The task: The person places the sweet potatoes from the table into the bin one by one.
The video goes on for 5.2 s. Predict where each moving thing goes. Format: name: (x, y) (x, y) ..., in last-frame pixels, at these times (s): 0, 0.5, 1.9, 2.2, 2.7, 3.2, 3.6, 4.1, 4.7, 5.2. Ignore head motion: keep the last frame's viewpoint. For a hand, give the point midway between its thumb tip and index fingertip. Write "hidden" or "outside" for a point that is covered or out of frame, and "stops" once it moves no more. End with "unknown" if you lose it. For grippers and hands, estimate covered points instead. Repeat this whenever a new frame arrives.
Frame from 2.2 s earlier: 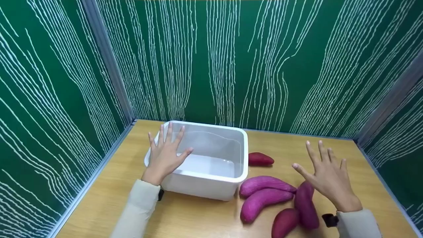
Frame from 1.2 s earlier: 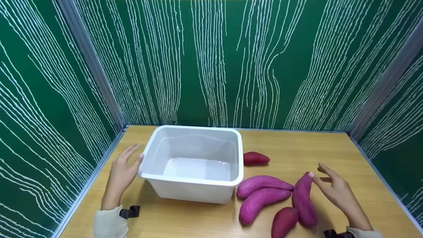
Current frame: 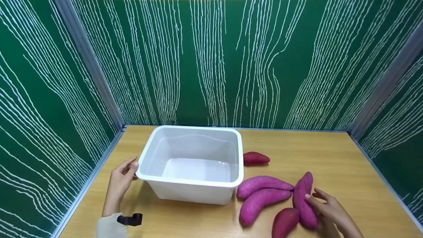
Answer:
curved purple sweet potato with pointed tip: (303, 200) (303, 200) (303, 200) (302, 200) (304, 199) (305, 193) (303, 186) (300, 176) (289, 163) (279, 153)
right hand: (320, 190) (316, 194) (315, 195) (315, 195) (318, 194) (319, 186) (316, 181) (313, 171) (302, 158) (294, 148)

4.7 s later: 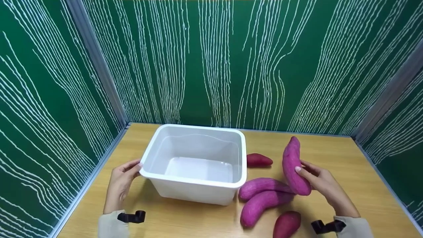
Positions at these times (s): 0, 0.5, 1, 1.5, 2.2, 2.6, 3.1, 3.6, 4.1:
curved purple sweet potato with pointed tip: (293, 167) (283, 155) (275, 146) (265, 140) (245, 138) (234, 139) (226, 140) (221, 143) (219, 147)
right hand: (306, 162) (298, 151) (288, 142) (276, 136) (255, 133) (245, 135) (236, 136) (229, 138) (230, 141)

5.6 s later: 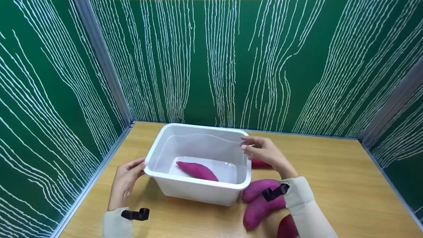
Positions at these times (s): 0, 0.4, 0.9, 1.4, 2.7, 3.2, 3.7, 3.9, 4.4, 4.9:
small dark red sweet potato: (260, 163) (260, 163) (260, 163) (260, 163) (260, 163) (264, 158) (264, 157) (265, 156) (271, 155) (271, 154)
right hand: (249, 142) (260, 142) (269, 145) (271, 147) (271, 158) (273, 159) (275, 159) (276, 159) (282, 156) (283, 154)

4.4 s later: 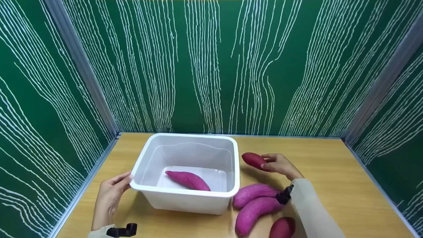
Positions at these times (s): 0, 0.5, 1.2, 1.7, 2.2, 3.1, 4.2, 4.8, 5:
small dark red sweet potato: (255, 161) (255, 159) (254, 153) (252, 146) (244, 142) (223, 144) (214, 149) (218, 178) (218, 178)
right hand: (270, 159) (271, 157) (271, 152) (268, 145) (261, 141) (239, 143) (230, 147) (231, 148) (233, 149)

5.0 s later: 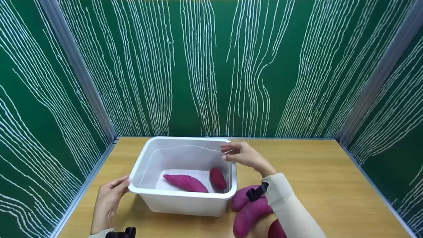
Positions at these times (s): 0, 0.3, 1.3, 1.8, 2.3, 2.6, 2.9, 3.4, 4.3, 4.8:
long tapered purple sweet potato: (245, 194) (245, 194) (245, 194) (245, 194) (245, 194) (245, 194) (245, 194) (245, 194) (254, 184) (252, 186)
right hand: (229, 151) (229, 151) (242, 152) (250, 163) (255, 173) (258, 175) (260, 179) (262, 183) stops

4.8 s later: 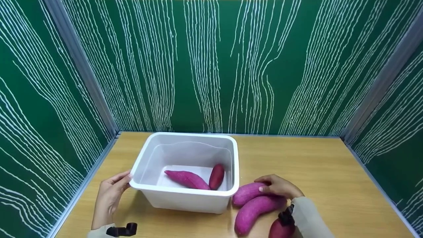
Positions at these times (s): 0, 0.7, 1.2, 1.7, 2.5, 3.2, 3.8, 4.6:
long tapered purple sweet potato: (259, 189) (259, 189) (259, 189) (260, 187) (264, 176) (269, 171) (267, 167) (260, 155)
right hand: (264, 184) (264, 183) (265, 183) (266, 181) (275, 169) (279, 165) (277, 160) (271, 149)

